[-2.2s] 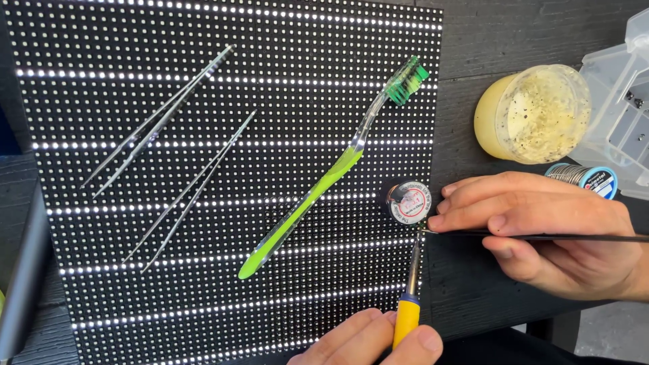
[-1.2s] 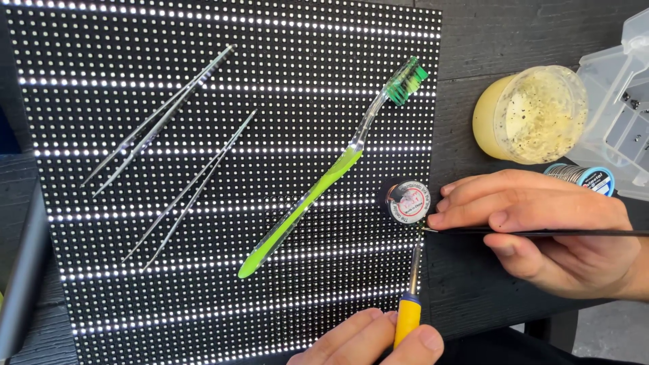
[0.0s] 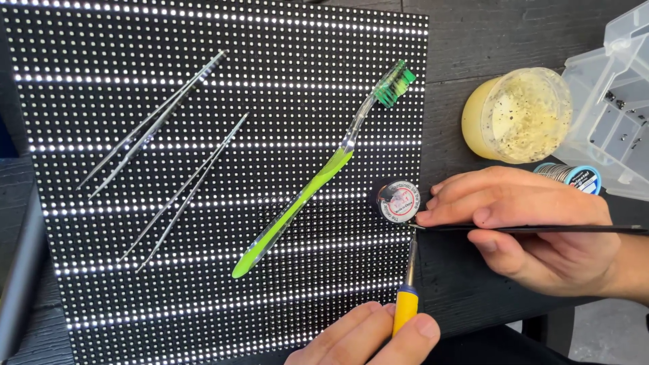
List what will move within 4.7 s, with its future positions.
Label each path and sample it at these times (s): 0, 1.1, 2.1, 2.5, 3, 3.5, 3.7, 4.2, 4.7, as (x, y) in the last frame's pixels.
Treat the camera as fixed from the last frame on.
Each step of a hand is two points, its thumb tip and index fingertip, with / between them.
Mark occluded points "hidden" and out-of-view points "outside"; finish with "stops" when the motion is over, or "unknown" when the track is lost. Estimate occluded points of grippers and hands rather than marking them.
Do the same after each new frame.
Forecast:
yellow-handled soldering iron: (407, 302) (402, 299) (400, 297) (401, 298) (402, 298) (407, 322) (409, 351) outside outside
black tweezers: (535, 229) (537, 230) (538, 232) (538, 232) (537, 233) (538, 222) (563, 261) (453, 235) (448, 233)
blue spool of solder wire: (571, 177) (571, 177) (571, 177) (571, 177) (571, 177) (571, 177) (571, 177) (571, 177) (558, 183)
left hand: (413, 319)/(430, 321) (406, 314)/(424, 318) (405, 316)/(421, 316) (406, 316)/(422, 316) (408, 316)/(422, 316) (417, 345)/(424, 344) outside outside outside
right hand: (485, 240)/(482, 222) (483, 238)/(482, 220) (486, 238)/(484, 220) (487, 238)/(483, 220) (488, 240)/(485, 223) (503, 253)/(501, 228) (556, 310)/(545, 282) (536, 340)/(553, 308) outside

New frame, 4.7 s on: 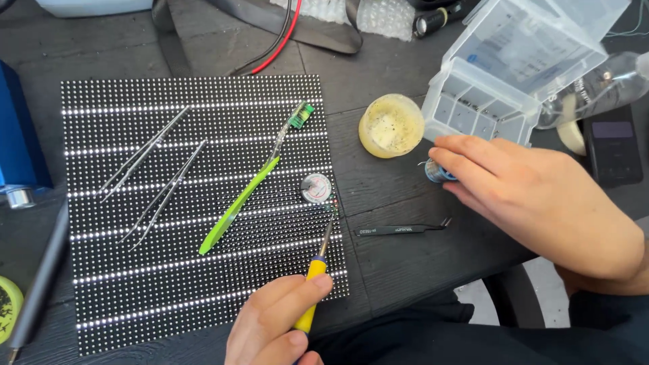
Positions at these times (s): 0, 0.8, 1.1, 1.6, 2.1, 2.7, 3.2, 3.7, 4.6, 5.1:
yellow-handled soldering iron: (315, 272) (289, 249) (298, 240) (308, 241) stops
blue spool of solder wire: (439, 170) (391, 223) (386, 222) stops
left hand: (308, 362)/(298, 344) (279, 282)/(304, 257) (292, 264)/(310, 249) (313, 259)/(318, 249) (311, 260)/(318, 247) (313, 260)/(318, 248) (311, 261)/(318, 248) (309, 259)/(316, 246) (310, 264)/(319, 249) (312, 264)/(318, 249)
right hand: (453, 183)/(443, 158) (335, 224)/(331, 197) (333, 220)/(327, 193) stops

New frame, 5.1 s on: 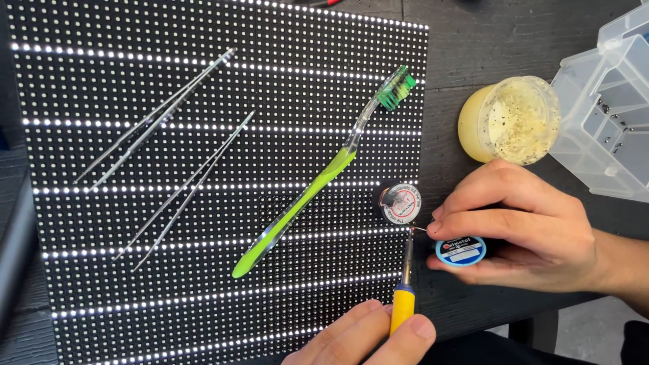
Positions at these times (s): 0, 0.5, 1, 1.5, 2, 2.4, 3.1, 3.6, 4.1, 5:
yellow-handled soldering iron: (403, 301) (403, 303) (404, 307) (404, 309) (404, 305) (403, 304) (405, 310) (403, 316) (406, 313) hidden
blue spool of solder wire: (460, 250) (461, 252) (461, 252) (462, 252) (461, 252) (461, 253) (461, 253) (460, 256) (466, 253) (546, 278)
left hand: (407, 337)/(423, 322) (406, 335)/(423, 322) (411, 333)/(423, 328) (410, 338)/(423, 329) (409, 333)/(425, 328) (406, 340)/(424, 324) (411, 338)/(425, 332) stops
right hand: (435, 266)/(438, 230) (436, 264)/(438, 232) (435, 266)/(438, 230) (436, 266)/(439, 231) (434, 265)/(438, 231) (436, 266)/(438, 234) (433, 267)/(437, 232) (433, 270)/(438, 236) (436, 267)/(443, 234) (513, 288)/(514, 255)

